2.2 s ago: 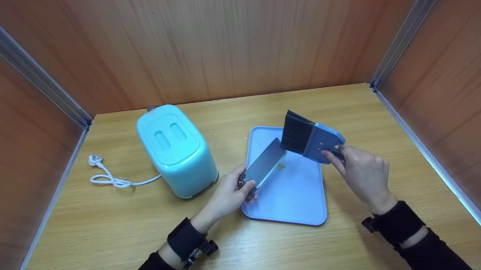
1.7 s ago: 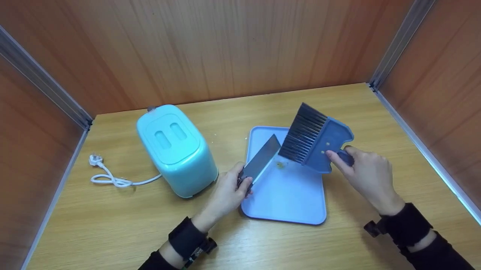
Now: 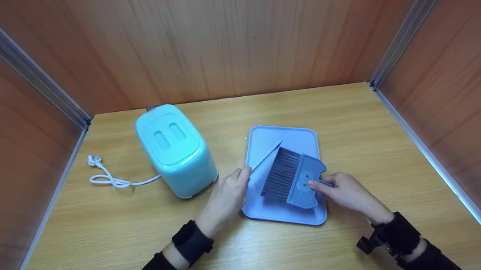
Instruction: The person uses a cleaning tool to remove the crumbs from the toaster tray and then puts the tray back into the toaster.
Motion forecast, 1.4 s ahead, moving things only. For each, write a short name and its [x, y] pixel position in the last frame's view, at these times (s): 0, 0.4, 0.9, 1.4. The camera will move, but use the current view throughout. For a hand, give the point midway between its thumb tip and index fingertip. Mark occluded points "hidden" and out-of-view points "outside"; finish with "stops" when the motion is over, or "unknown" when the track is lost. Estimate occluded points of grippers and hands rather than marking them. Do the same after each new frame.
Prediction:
blue hand brush with dark bristles: [298, 179] [297, 179] [300, 173] [305, 163]
right hand: [317, 188] [315, 189] [319, 184] [324, 178]

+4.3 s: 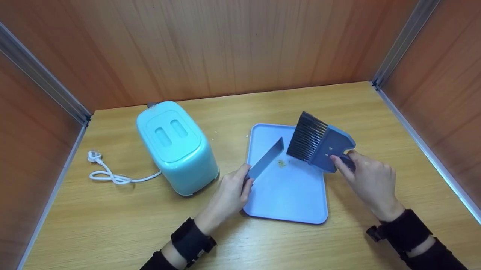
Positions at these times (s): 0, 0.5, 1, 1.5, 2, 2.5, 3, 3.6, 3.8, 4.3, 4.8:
metal toaster crumb tray: [265, 161] [258, 166] [252, 174] [261, 165] stops
blue hand brush with dark bristles: [322, 143] [300, 161] [291, 164] [311, 149] [320, 137] [314, 146] [314, 141] [311, 149] [317, 146] [313, 147] [311, 146]
right hand: [338, 162] [320, 180] [309, 182] [327, 167] [334, 157] [332, 165] [329, 156] [331, 166] [337, 166] [334, 166] [331, 164]

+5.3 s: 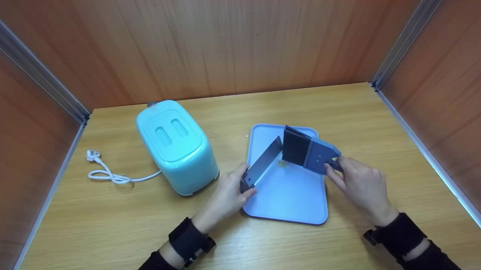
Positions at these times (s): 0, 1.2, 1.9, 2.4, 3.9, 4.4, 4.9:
blue hand brush with dark bristles: [310, 151] [304, 181] [306, 178] [304, 184] [313, 157] [326, 139] [317, 148]
right hand: [331, 168] [327, 189] [328, 187] [326, 192] [333, 174] [340, 163] [334, 167]

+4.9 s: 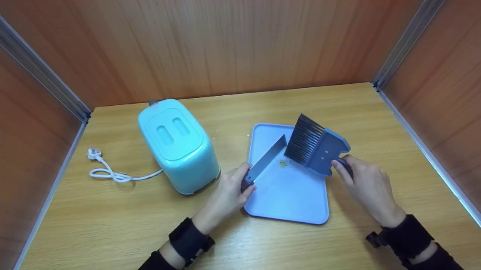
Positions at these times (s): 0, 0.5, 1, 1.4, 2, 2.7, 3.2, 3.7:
blue hand brush with dark bristles: [318, 148] [323, 139] [320, 146] [319, 142] [315, 148] [317, 143] [313, 148] [332, 145]
right hand: [335, 167] [339, 162] [339, 167] [338, 164] [334, 168] [335, 162] [330, 169] [348, 165]

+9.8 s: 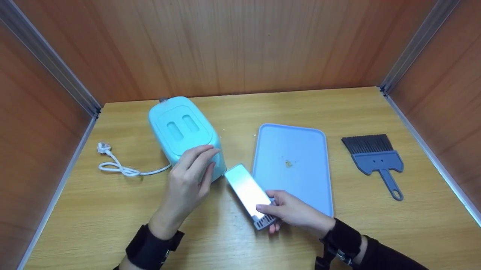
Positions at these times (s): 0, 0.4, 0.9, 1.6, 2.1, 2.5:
metal toaster crumb tray: [250, 195] [238, 208] [227, 208] [221, 204] [216, 198] [214, 195]
left hand: [212, 157] [207, 153] [202, 151] stops
right hand: [251, 207] [241, 220] [230, 221] [221, 213] [217, 206] [215, 202]

